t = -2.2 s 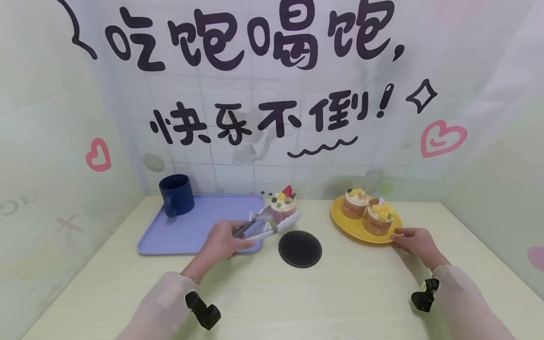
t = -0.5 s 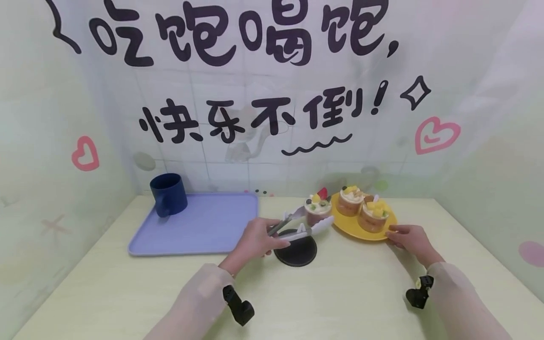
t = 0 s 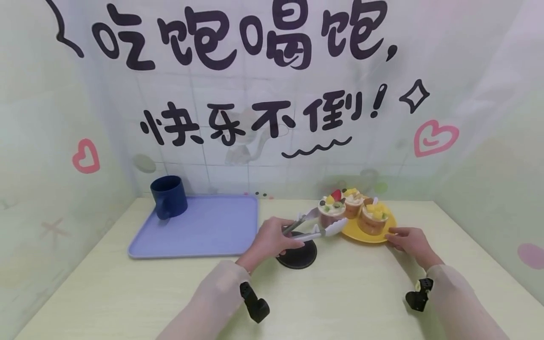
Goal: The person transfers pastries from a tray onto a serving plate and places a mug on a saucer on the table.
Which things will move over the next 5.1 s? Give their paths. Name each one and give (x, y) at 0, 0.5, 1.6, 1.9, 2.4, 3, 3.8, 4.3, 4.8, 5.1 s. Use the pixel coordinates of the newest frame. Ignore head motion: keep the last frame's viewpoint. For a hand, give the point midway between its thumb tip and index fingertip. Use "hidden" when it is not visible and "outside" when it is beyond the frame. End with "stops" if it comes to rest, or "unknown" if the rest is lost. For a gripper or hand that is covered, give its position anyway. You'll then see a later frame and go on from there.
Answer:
small cake with strawberry topping: (332, 211) (341, 213) (346, 212) (347, 212) (349, 213) stops
metal tongs with white tips: (307, 229) (316, 230) (324, 227) (325, 227) (325, 227) (325, 226) (326, 229) (324, 230) (321, 230) (318, 229)
left hand: (294, 234) (305, 236) (313, 233) (313, 232) (313, 232) (314, 232) (313, 238) (311, 240) (307, 242) (303, 242)

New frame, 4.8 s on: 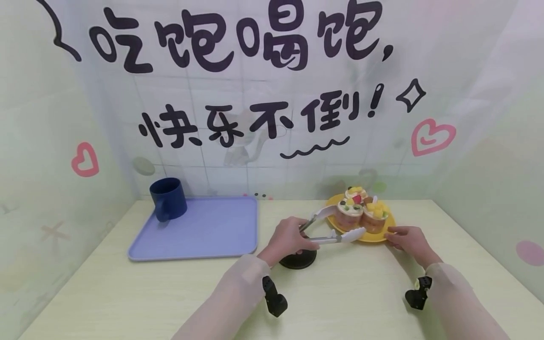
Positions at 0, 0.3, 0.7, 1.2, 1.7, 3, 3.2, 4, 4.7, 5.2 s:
metal tongs with white tips: (320, 230) (317, 229) (311, 230) (298, 227) (281, 226) (244, 230) (240, 231) (214, 234) (200, 237) (189, 240)
left hand: (306, 241) (302, 242) (296, 242) (285, 238) (271, 234) (231, 236) (226, 236) (200, 239) (186, 243) (175, 244)

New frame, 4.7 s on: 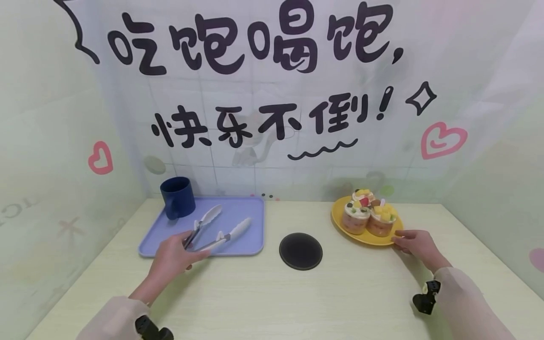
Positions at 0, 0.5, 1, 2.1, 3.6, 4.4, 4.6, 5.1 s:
metal tongs with white tips: (208, 235) (197, 238) (199, 240) (201, 250) stops
left hand: (195, 240) (184, 241) (184, 245) (187, 256) (167, 234) (159, 213) (161, 210) (165, 206)

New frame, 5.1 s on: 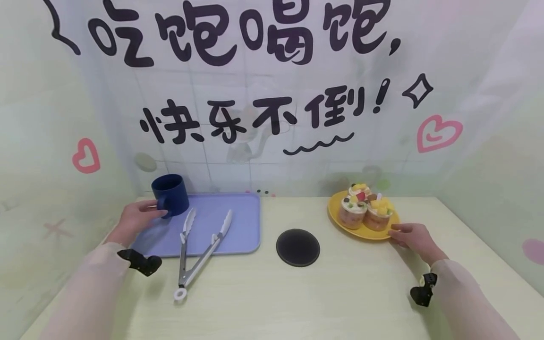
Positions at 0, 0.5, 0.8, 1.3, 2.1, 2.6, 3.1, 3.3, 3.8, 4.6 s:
dark blue mug: (170, 195) (170, 195) (170, 194) (171, 195) (181, 191) (174, 188) (178, 182) (182, 183) (191, 184) (218, 186)
left hand: (157, 206) (158, 202) (157, 201) (157, 204) (164, 200) (157, 198) (157, 193) (159, 193) (166, 194) (190, 198)
right hand: (382, 231) (382, 231) (382, 231) (382, 231) (382, 231) (382, 231) (383, 233) (381, 234) (363, 237) (321, 244)

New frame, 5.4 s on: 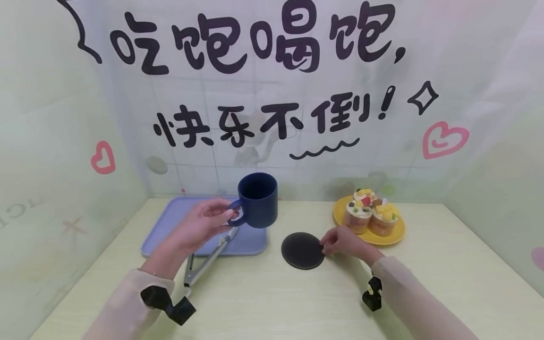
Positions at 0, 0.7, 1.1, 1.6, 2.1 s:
dark blue mug: (258, 200) (281, 218) (293, 226) (304, 233) (304, 235)
left hand: (229, 212) (251, 227) (263, 234) (274, 239) (277, 241)

